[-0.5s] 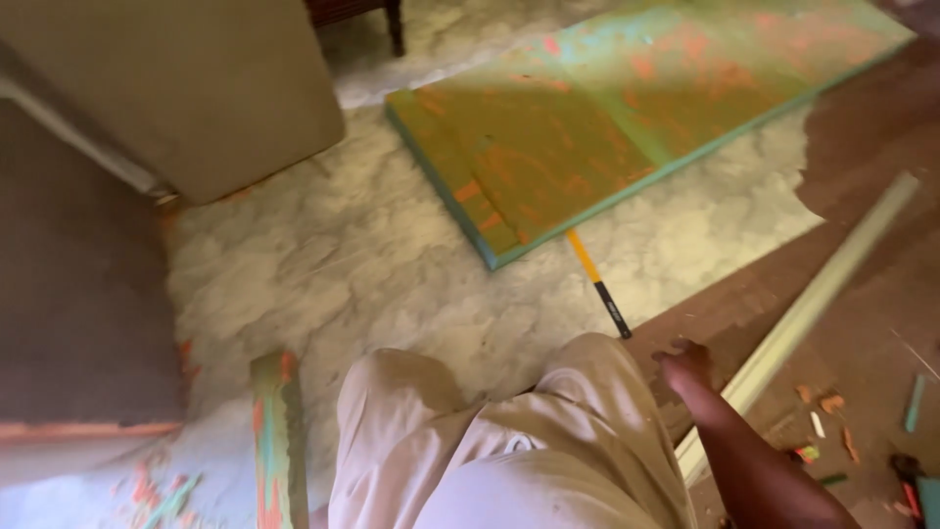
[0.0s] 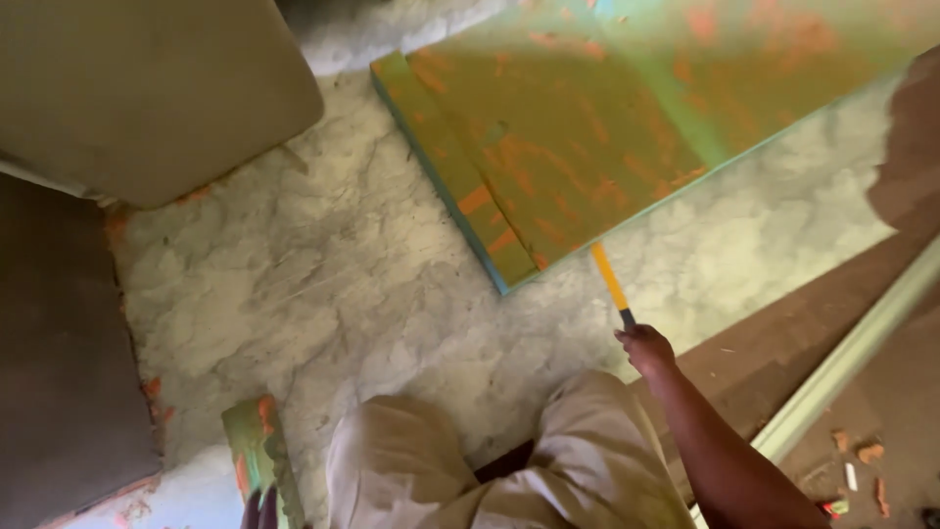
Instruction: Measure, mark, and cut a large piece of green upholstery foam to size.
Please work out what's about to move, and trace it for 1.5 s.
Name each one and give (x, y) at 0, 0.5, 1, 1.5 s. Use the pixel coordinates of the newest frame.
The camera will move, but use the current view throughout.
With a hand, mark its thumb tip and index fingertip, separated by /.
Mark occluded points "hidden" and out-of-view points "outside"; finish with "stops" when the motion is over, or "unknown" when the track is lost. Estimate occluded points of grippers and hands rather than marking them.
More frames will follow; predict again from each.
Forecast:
large green foam slab with orange patches: (646, 110) (646, 110) (619, 141) (626, 132)
right hand: (619, 337)/(622, 338) (622, 232)/(623, 235) (624, 210)/(611, 221) (646, 187)/(626, 182)

